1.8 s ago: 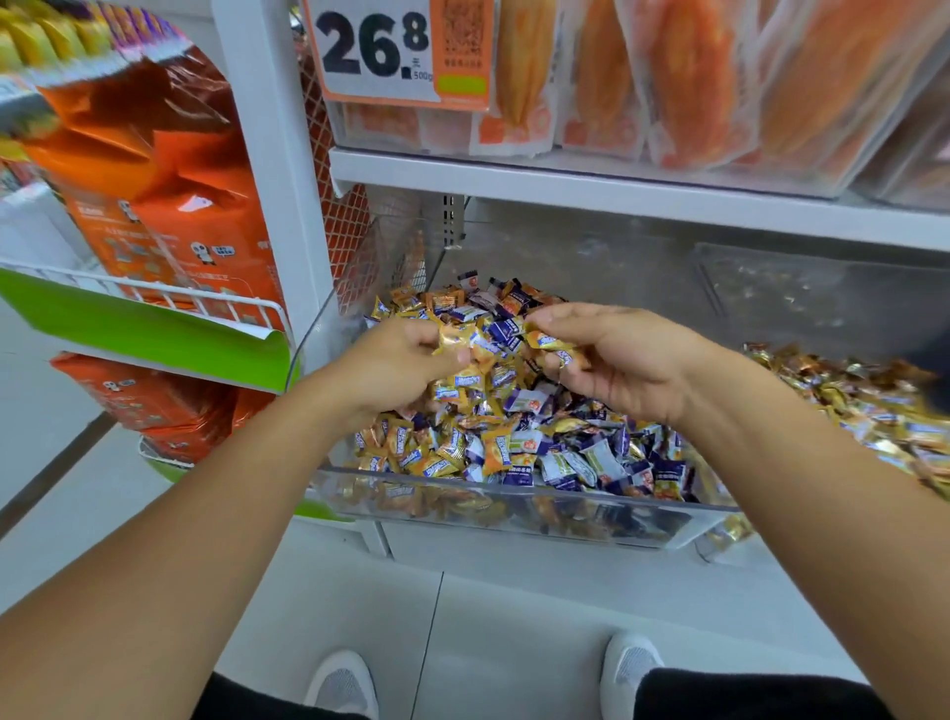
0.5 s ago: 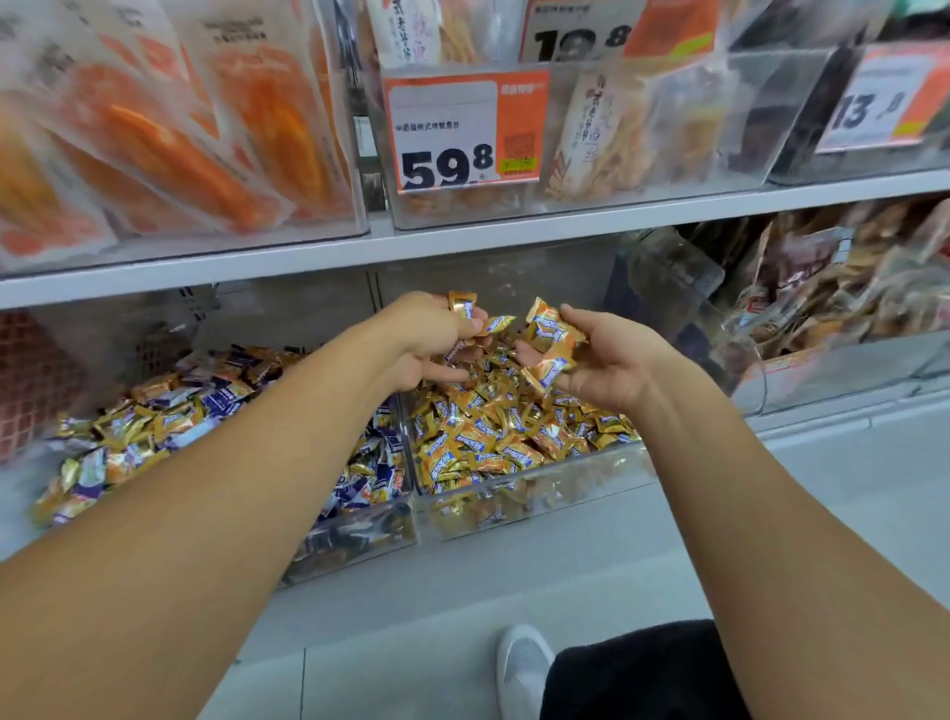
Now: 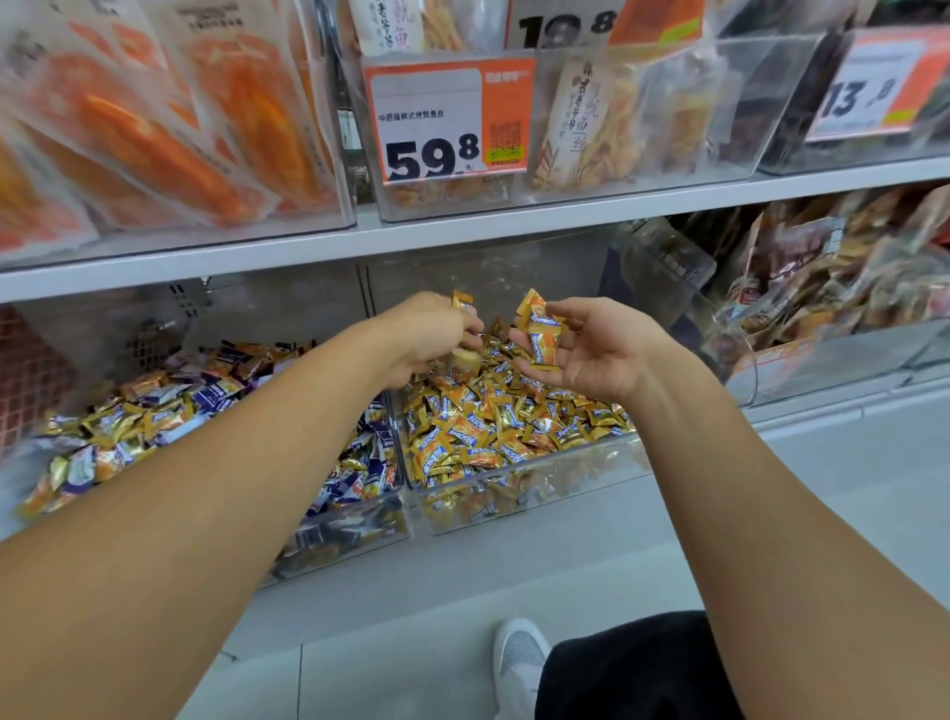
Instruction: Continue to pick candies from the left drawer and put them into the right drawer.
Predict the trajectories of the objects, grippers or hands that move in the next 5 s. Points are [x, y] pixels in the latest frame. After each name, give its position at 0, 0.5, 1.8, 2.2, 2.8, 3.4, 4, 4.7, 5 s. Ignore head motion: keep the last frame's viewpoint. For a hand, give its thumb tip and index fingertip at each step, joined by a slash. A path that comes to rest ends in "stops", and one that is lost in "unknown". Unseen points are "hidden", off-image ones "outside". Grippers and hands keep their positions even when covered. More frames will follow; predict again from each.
bunch of gold-wrapped candies: [539, 330] [519, 318] hidden hidden hidden hidden hidden hidden hidden
bunch of gold-wrapped candies: hidden hidden hidden hidden hidden hidden hidden [120, 520] [104, 481]
bunch of gold-wrapped candies: hidden hidden hidden hidden hidden hidden hidden [190, 415] [210, 384]
left hand: [476, 315]/[485, 323] [429, 327]/[446, 322] [127, 517]/[167, 487] [42, 528]/[75, 517] [110, 585]/[129, 518] [149, 484]/[155, 434] [87, 429]/[108, 404] [160, 553]/[127, 548] [121, 465]/[118, 473]
right hand: [541, 315]/[526, 320] [529, 320]/[515, 315] [194, 468]/[189, 458] [171, 548]/[81, 602] [203, 475]/[179, 482] [213, 439]/[162, 409] [164, 434]/[175, 428] [170, 424]/[177, 432] [190, 364]/[210, 400]

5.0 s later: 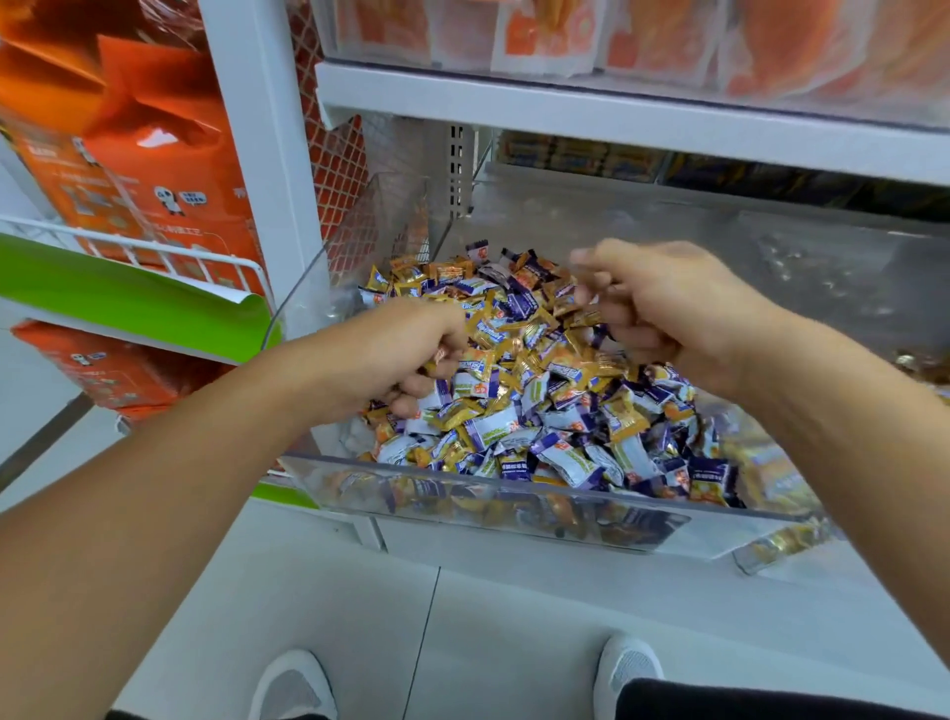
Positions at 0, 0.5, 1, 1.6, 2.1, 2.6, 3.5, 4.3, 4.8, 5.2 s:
bunch of gold-wrapped candies: [441, 356] [439, 388] [453, 319] [495, 313] [480, 314] [477, 319] [460, 311] [466, 360] [433, 339] [437, 328]
bunch of gold-wrapped candies: [588, 292] [631, 297] [583, 365] [605, 318] [653, 369] [639, 354] [624, 317] [643, 268] [591, 349] [515, 357]
left hand: [458, 346]/[456, 353] [475, 441]/[453, 414] [497, 287]/[484, 302] [551, 309]/[547, 322] [500, 293]/[512, 303] [521, 318]/[484, 353] [500, 318]/[482, 324] [479, 367]/[512, 337] [466, 280]/[467, 300] [468, 284]/[463, 304]
right hand: [573, 261]/[583, 310] [602, 267]/[600, 289] [563, 403]/[544, 357] [548, 327]/[568, 340] [612, 347]/[595, 364] [604, 330]/[614, 336] [575, 255]/[599, 301] [604, 224]/[620, 260] [542, 315]/[548, 315] [526, 342]/[521, 343]

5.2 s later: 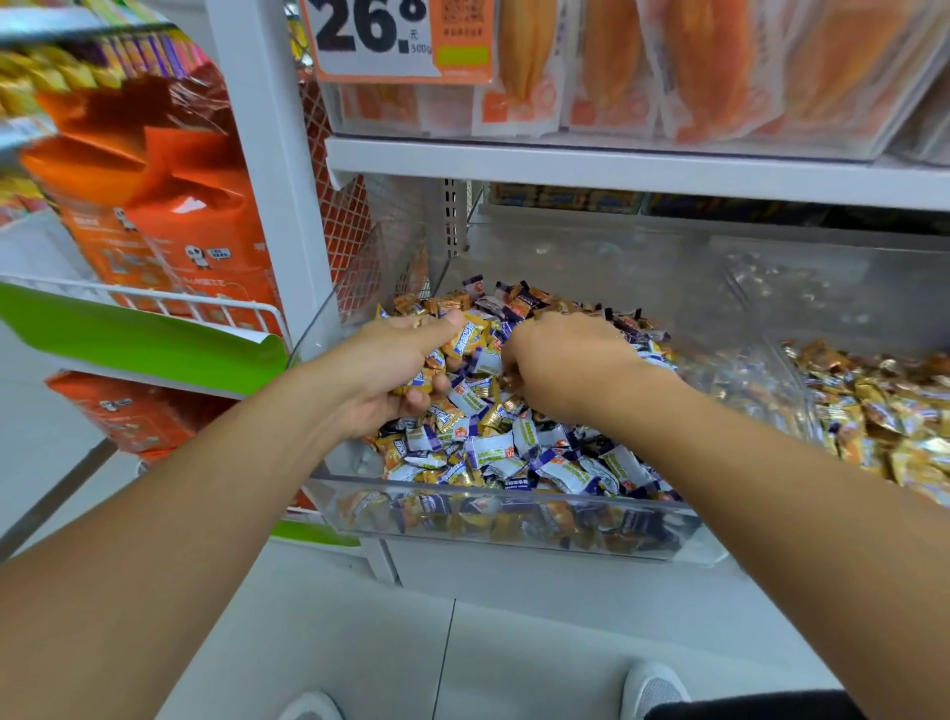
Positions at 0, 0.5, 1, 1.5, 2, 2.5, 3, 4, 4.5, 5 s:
bunch of gold-wrapped candies: [438, 356] [688, 332] [922, 346] hidden hidden hidden hidden hidden hidden hidden
bunch of gold-wrapped candies: [512, 380] [927, 336] outside outside hidden hidden hidden hidden hidden hidden
left hand: [464, 315]/[461, 333] [718, 300]/[688, 341] [931, 332]/[905, 351] [917, 372]/[923, 338] [856, 348]/[888, 340] [646, 396]/[660, 380] [495, 470]/[505, 421] [506, 366]/[484, 385] [475, 363]/[488, 360] [492, 369]/[462, 364]
right hand: [521, 366]/[517, 367] [857, 322]/[865, 335] outside outside outside/[913, 323] [908, 459]/[865, 427] [593, 447]/[574, 423] [563, 323]/[574, 353] [552, 419]/[580, 395] [515, 411]/[539, 388]

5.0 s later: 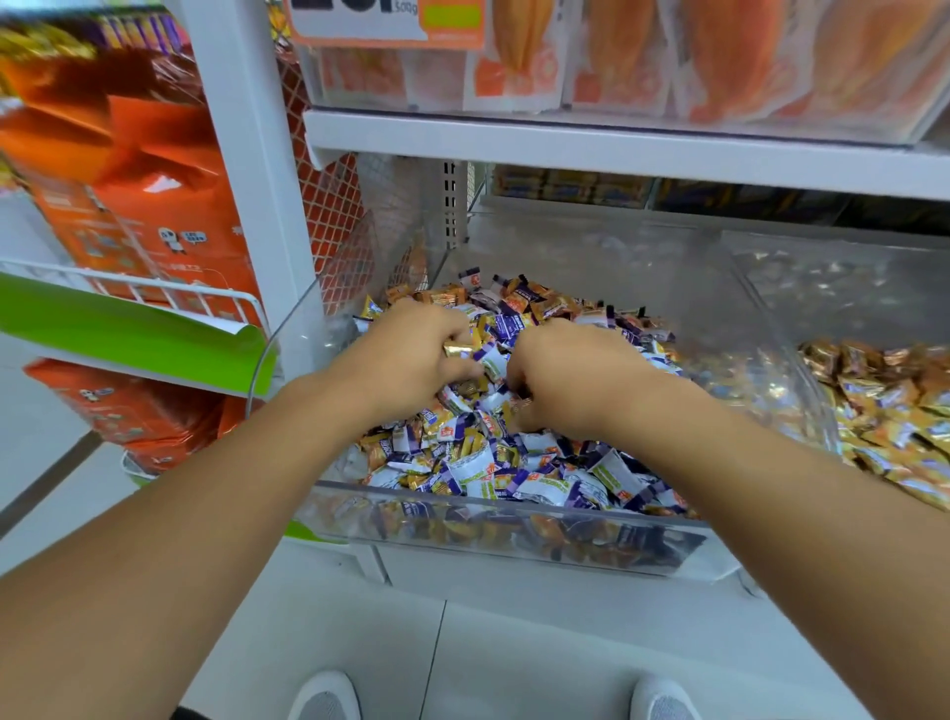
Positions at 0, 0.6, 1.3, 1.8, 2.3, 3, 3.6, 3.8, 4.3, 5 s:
bunch of gold-wrapped candies: [459, 347] [422, 366] [416, 383] [399, 335] [420, 355] [400, 297] [429, 353] [429, 359] [442, 353] [852, 324]
bunch of gold-wrapped candies: [515, 398] [582, 341] [510, 400] [566, 326] hidden hidden [516, 322] [527, 317] [576, 356] outside
left hand: [485, 367]/[453, 361] [458, 391]/[450, 400] [441, 403]/[419, 404] [412, 320]/[417, 312] [437, 368]/[400, 340] [394, 304]/[370, 322] [440, 340]/[441, 326] [445, 346]/[434, 338] [471, 340]/[477, 337] [872, 338]/[891, 323]
right hand: [509, 412]/[534, 389] [536, 315]/[544, 317] [497, 429]/[512, 433] [547, 306]/[530, 305] [469, 356]/[480, 339] [473, 342]/[462, 346] [507, 345]/[521, 345] [512, 324]/[525, 334] [508, 285]/[530, 342] outside

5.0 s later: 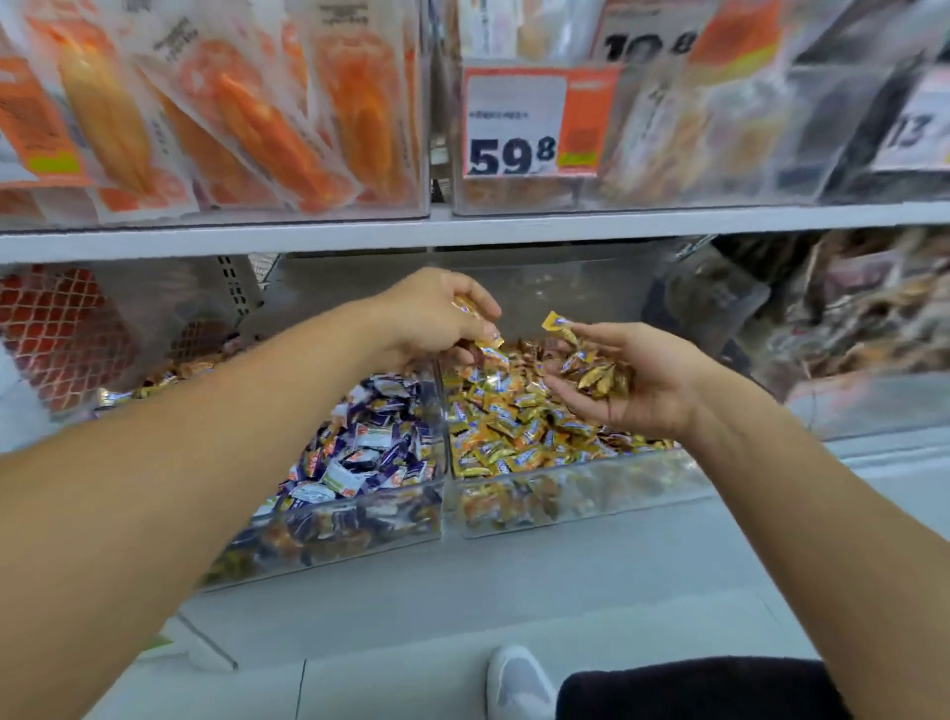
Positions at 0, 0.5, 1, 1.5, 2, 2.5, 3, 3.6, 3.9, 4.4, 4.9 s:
bunch of gold-wrapped candies: [583, 359] [624, 369] hidden hidden hidden hidden hidden hidden hidden hidden hidden
bunch of gold-wrapped candies: hidden hidden hidden hidden hidden hidden [206, 430] [211, 411] [226, 443] [226, 432] [240, 433]
bunch of gold-wrapped candies: hidden hidden hidden hidden hidden hidden [294, 399] [247, 388] [261, 409] [293, 366] [295, 394]
left hand: [491, 333]/[496, 321] [523, 326]/[561, 337] [373, 360]/[393, 352] [5, 409]/[66, 381] [49, 433]/[107, 395] [209, 463]/[201, 434] [223, 442]/[202, 447] [206, 414]/[204, 414] [229, 433]/[234, 420] [228, 441]/[252, 425] [260, 431]/[256, 434]
right hand: [561, 332]/[550, 346] [612, 335]/[594, 350] [540, 304]/[523, 339] [96, 526]/[68, 524] [216, 477]/[203, 455] [304, 393]/[244, 357] [291, 420]/[291, 394] [223, 375]/[257, 389] [256, 421]/[268, 418] [262, 316]/[273, 351] [285, 417]/[282, 395]

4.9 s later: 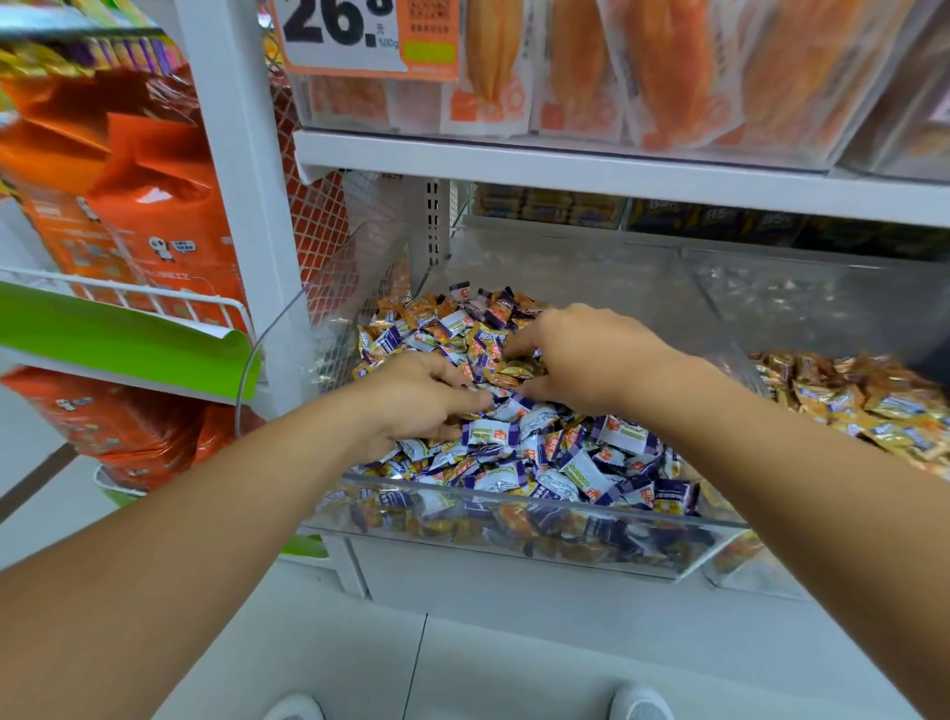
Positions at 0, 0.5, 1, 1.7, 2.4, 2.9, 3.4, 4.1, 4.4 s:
bunch of gold-wrapped candies: [463, 389] [484, 364] [467, 357] [491, 371] [471, 338] [518, 371] [483, 358] [462, 365] [578, 357]
bunch of gold-wrapped candies: [527, 361] [585, 330] [555, 367] [561, 377] [583, 321] [565, 311] [580, 358] [520, 355] [776, 329]
left hand: [486, 393]/[474, 394] [507, 365]/[511, 367] [470, 333]/[478, 342] [515, 369]/[504, 364] [481, 299]/[495, 327] [536, 384]/[533, 348] [499, 299]/[492, 316] [481, 315]/[481, 345] [621, 302]/[620, 322]
right hand: [515, 384]/[509, 358] [548, 293]/[570, 319] [562, 372]/[561, 367] [558, 389]/[545, 374] [566, 292]/[570, 318] [568, 309]/[589, 337] [564, 342]/[584, 342] [523, 356]/[508, 338] [742, 322]/[726, 326]

